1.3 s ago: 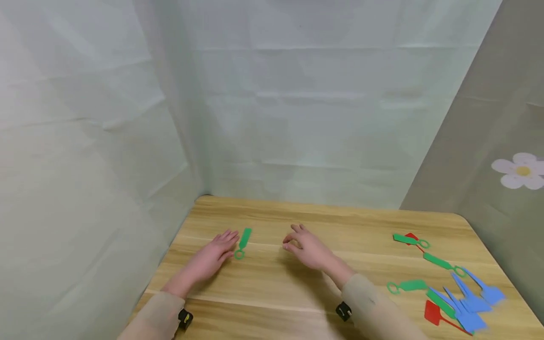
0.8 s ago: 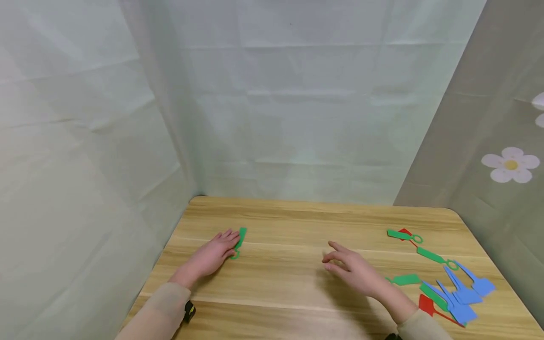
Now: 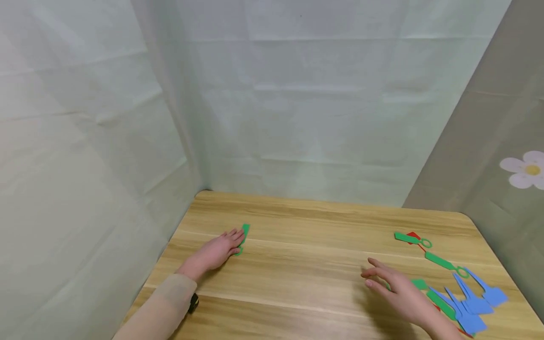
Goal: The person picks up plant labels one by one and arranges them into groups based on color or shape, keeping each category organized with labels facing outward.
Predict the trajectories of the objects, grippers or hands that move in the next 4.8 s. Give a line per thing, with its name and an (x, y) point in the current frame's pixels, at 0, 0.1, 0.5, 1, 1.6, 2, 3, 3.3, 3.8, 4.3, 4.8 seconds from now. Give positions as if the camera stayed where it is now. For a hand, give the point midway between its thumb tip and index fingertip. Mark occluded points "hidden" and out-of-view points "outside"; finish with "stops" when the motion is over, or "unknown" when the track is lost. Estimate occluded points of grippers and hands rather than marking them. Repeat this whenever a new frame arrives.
green plant label with ring: (416, 284) (416, 284) (416, 284) (416, 284) (416, 284) (408, 286) (407, 287) (407, 286) (408, 286) (408, 284) (396, 274)
right hand: (354, 280) (358, 281) (376, 286) (408, 283) (411, 287) (405, 293) (403, 288) (405, 288) (404, 289) (405, 286) (405, 276)

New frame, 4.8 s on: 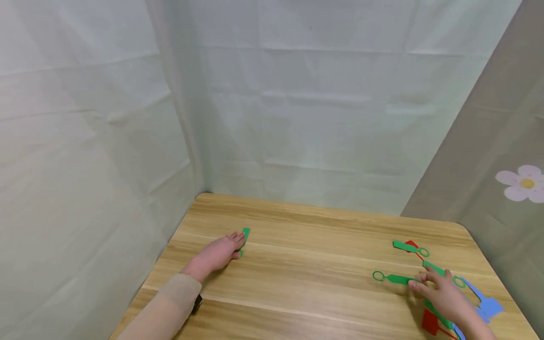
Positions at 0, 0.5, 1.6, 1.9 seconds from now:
green plant label with ring: (397, 279) (370, 263) (288, 252) (278, 249)
right hand: (403, 283) (376, 260) (291, 242) (281, 236)

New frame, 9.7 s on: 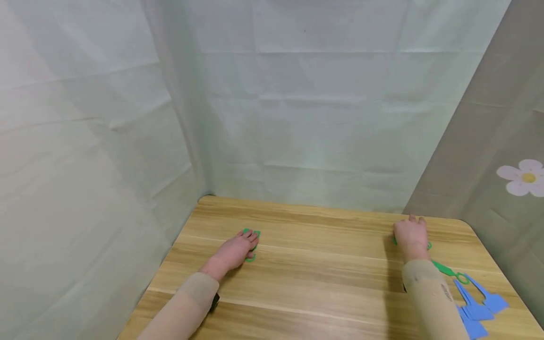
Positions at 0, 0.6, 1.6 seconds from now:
green plant label with ring: (411, 243) (410, 242) (398, 245)
right hand: (394, 246) (395, 243) (384, 236)

